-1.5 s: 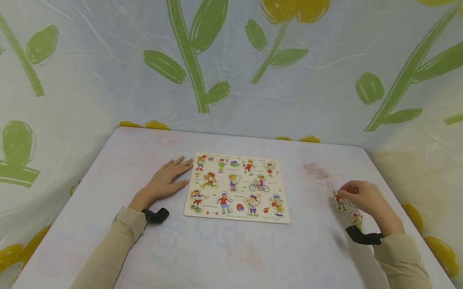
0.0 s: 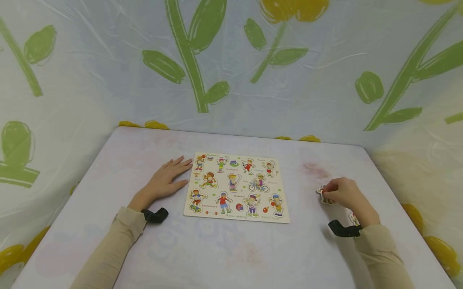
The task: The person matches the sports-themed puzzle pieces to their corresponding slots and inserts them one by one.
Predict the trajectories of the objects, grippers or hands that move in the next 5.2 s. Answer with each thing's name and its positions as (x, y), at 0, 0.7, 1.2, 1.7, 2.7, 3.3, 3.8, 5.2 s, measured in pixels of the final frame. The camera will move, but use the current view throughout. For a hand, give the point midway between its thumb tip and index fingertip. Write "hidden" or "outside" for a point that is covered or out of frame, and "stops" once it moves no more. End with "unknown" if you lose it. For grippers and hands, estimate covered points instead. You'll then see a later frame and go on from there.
skater puzzle piece with red shirt and blue pants: (324, 194) (310, 186) (301, 182) (289, 176) (260, 169) (238, 167) (224, 166) (224, 165)
right hand: (332, 195) (317, 187) (307, 181) (295, 175) (266, 169) (244, 165) (231, 164) (231, 163)

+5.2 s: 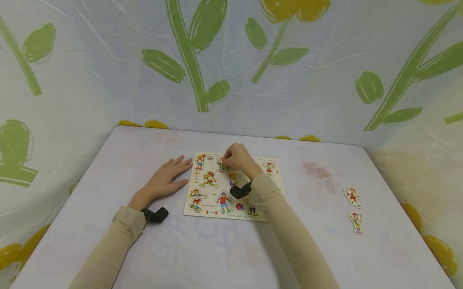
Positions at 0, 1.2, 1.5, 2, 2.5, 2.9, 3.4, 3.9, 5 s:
skater puzzle piece with red shirt and blue pants: (224, 165) (238, 167) (233, 174) (226, 196) (224, 202) stops
right hand: (232, 163) (242, 165) (239, 172) (234, 194) (230, 204) (230, 203) (256, 196) (305, 194) (361, 222)

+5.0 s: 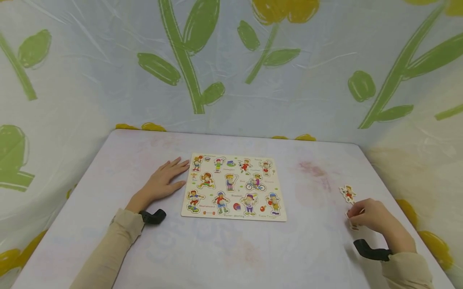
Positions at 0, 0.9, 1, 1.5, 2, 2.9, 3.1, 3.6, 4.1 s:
racket player puzzle piece with green shirt: (352, 218) (328, 204) (324, 201) (297, 181) (270, 169) (225, 164) (219, 165) stops
right hand: (356, 219) (334, 203) (331, 200) (303, 180) (277, 168) (231, 162) (227, 164) (223, 166) (223, 166)

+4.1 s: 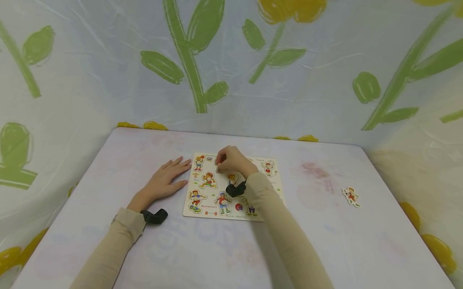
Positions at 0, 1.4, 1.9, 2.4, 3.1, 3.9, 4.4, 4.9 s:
soccer player puzzle piece with red outfit: (351, 196) (351, 196) (351, 196) (351, 196) (351, 196) (351, 196) (341, 186) (326, 175)
right hand: (225, 166) (271, 164) (297, 168) (326, 171) (354, 189) (359, 194) (347, 185) (331, 173)

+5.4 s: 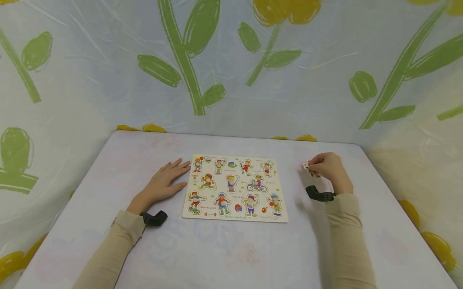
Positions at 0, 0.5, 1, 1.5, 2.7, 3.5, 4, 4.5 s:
soccer player puzzle piece with red outfit: (310, 169) (297, 162) (277, 160) (261, 161) (251, 166) (247, 168) stops
right hand: (317, 167) (303, 160) (282, 156) (266, 158) (258, 162) (255, 165) stops

